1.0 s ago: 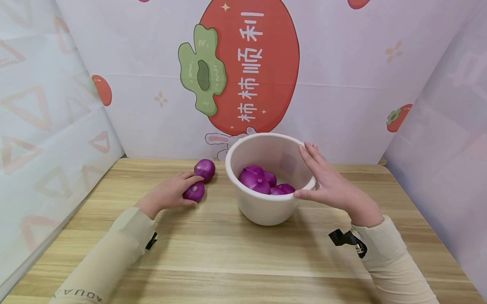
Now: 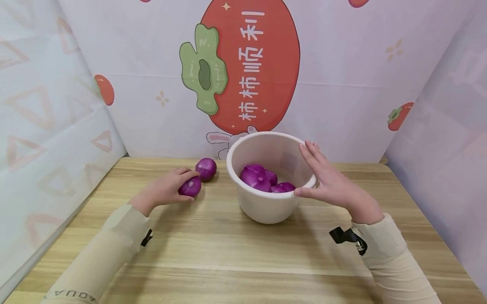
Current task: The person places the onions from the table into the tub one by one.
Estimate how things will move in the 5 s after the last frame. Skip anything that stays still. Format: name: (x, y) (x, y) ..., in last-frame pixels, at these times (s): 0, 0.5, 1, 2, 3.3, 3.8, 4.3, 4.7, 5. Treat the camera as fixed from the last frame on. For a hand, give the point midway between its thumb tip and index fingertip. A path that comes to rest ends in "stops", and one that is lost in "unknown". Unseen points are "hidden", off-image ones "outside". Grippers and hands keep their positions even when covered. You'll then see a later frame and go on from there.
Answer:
purple onion: (190, 187) (188, 184) (181, 178) (177, 168) (193, 159) (203, 157) (214, 156) (224, 154) (237, 157)
left hand: (196, 188) (194, 185) (186, 180) (183, 170) (200, 161) (211, 160) (222, 159) (233, 157) (246, 160)

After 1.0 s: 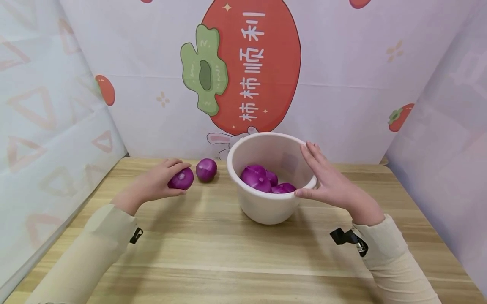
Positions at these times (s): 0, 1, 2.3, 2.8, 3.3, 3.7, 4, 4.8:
purple onion: (181, 178) (178, 168) (194, 159) (204, 158) (214, 157) (225, 155) (238, 158) (263, 167)
left hand: (187, 181) (184, 170) (201, 162) (212, 161) (223, 159) (234, 158) (246, 161) (273, 169)

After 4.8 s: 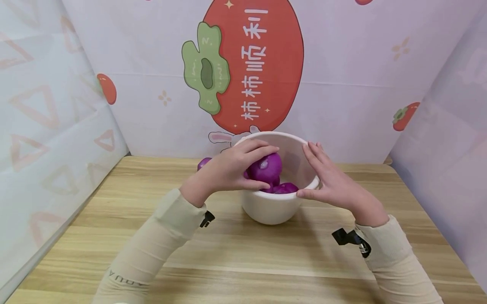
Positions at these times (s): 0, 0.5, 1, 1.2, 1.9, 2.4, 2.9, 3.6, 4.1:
purple onion: (265, 167) (271, 175) (283, 171) stops
left hand: (275, 170) (278, 174) (271, 174) (265, 173) (254, 172) (243, 170) (229, 165) (217, 163) (217, 165)

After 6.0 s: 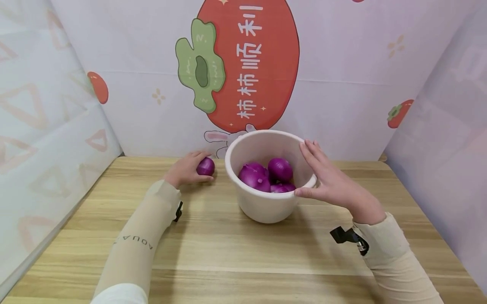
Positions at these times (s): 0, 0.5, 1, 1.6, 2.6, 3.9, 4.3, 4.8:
purple onion: (205, 167) (204, 167) (201, 170) (199, 168) (194, 162) (199, 147) (204, 146) (213, 140)
left hand: (212, 166) (211, 168) (208, 171) (205, 169) (200, 163) (207, 148) (214, 147) (223, 141)

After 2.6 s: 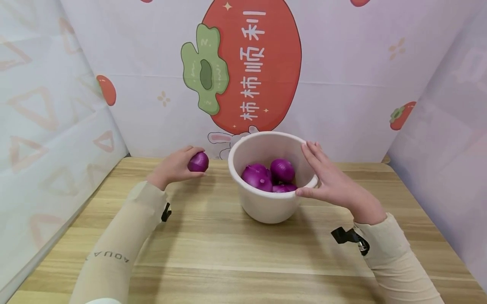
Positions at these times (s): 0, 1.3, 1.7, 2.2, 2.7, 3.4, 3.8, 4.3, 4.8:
purple onion: (198, 162) (203, 148) (208, 146) (217, 140) (234, 140) (258, 151) (271, 163) (274, 169) (294, 177)
left hand: (204, 163) (211, 149) (217, 147) (226, 142) (245, 143) (269, 155) (282, 165) (284, 172) (282, 168)

